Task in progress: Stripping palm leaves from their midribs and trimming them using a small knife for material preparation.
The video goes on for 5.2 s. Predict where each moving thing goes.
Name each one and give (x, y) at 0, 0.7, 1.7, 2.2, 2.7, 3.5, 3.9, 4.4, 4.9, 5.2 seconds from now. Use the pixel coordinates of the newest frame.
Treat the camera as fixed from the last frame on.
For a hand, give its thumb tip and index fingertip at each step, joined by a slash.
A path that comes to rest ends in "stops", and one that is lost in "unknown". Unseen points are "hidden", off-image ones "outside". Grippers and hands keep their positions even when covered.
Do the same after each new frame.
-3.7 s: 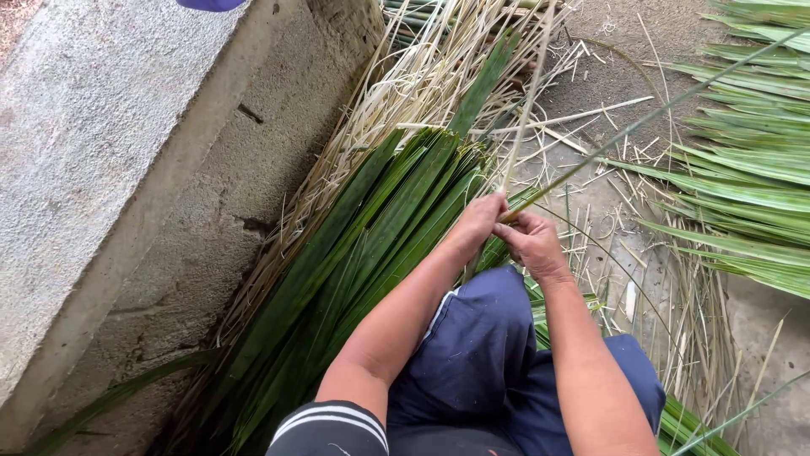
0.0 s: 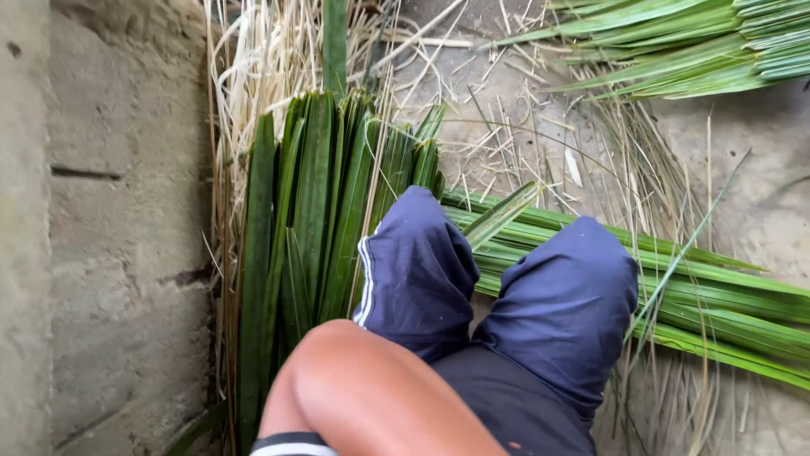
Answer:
small knife with wooden handle: hidden hidden hidden (569, 238) (569, 238) (569, 238) (567, 198) (571, 178) (610, 171) (517, 136)
long thin green midrib: (681, 256) (694, 250) (703, 216) stops
long thin pale palm strip: (373, 184) (373, 184) (373, 184) (373, 184) (373, 184) (373, 184) (373, 184) (373, 184) (373, 186) (370, 208)
left hand: outside (345, 263)/(340, 254) (334, 239)/(333, 235) (335, 246)/(334, 243) (350, 271)/(351, 267) (371, 260)/(373, 255) (367, 236)/(360, 230) (372, 234)/(364, 228) (373, 236)/(366, 224) (387, 246)/(391, 237)
right hand: (668, 420)/(665, 424) (618, 326)/(624, 343) (632, 407)/(629, 418) unknown

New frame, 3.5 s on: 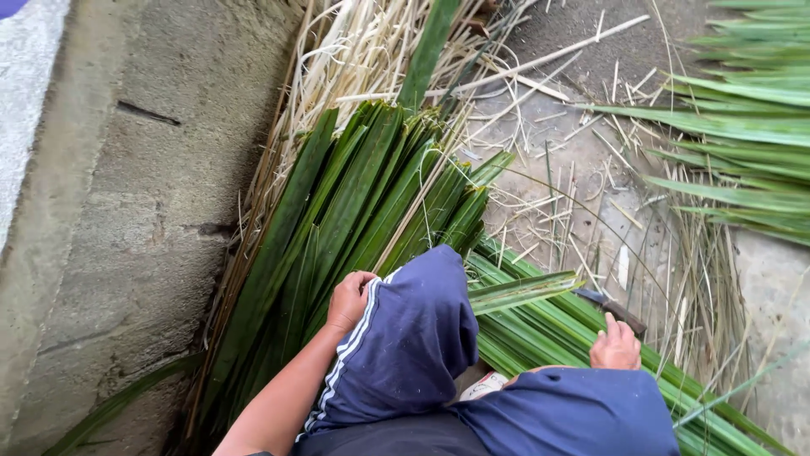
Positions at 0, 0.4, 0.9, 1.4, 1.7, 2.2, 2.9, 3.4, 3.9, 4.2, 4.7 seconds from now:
small knife with wooden handle: (611, 308) (592, 310) (606, 299) (655, 338) (589, 292) (481, 279) (457, 286) (460, 281) (540, 268) (505, 263) (478, 286)
long thin pale palm strip: (413, 206) (413, 206) (413, 206) (400, 222) (385, 252) (368, 271) (427, 260) (419, 260) (369, 299) (393, 257) (436, 242)
left hand: (368, 287)/(373, 281) (374, 261)/(370, 252) (382, 256)/(376, 248) (379, 267)/(377, 253) (384, 296)/(392, 288) (366, 317)/(379, 310) (423, 253)/(433, 251) (413, 265)/(421, 262) (364, 304)/(373, 304) (383, 267)/(394, 257) (443, 239)/(449, 233)
right hand: (600, 336)/(608, 317) (592, 321)/(606, 317) (596, 308)/(610, 305) (669, 320)/(653, 317) (582, 266)/(568, 234) (480, 241)/(469, 235) (443, 261)/(435, 246) (451, 250)/(447, 241) (535, 226)/(531, 219) (505, 227)/(503, 233) (466, 246)/(458, 226)

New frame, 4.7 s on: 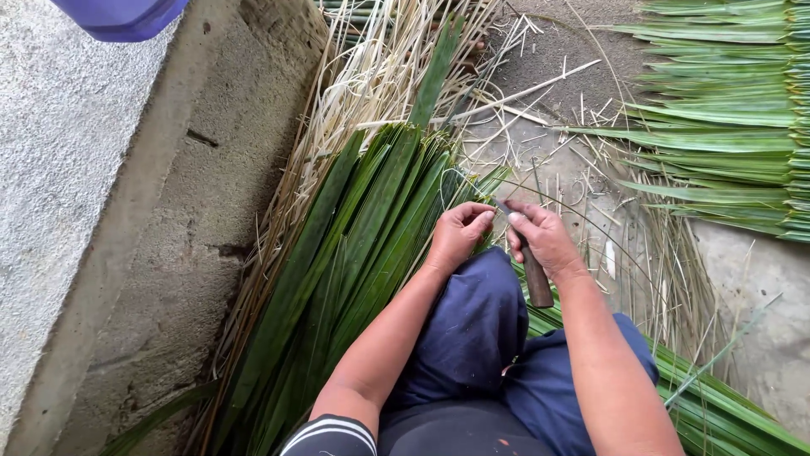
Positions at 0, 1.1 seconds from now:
small knife with wooden handle: (525, 248) (550, 227)
long thin pale palm strip: (478, 223) (454, 246)
left hand: (488, 217)/(492, 212) (464, 236)/(466, 231)
right hand: (513, 216)/(505, 201) (546, 190)/(543, 181)

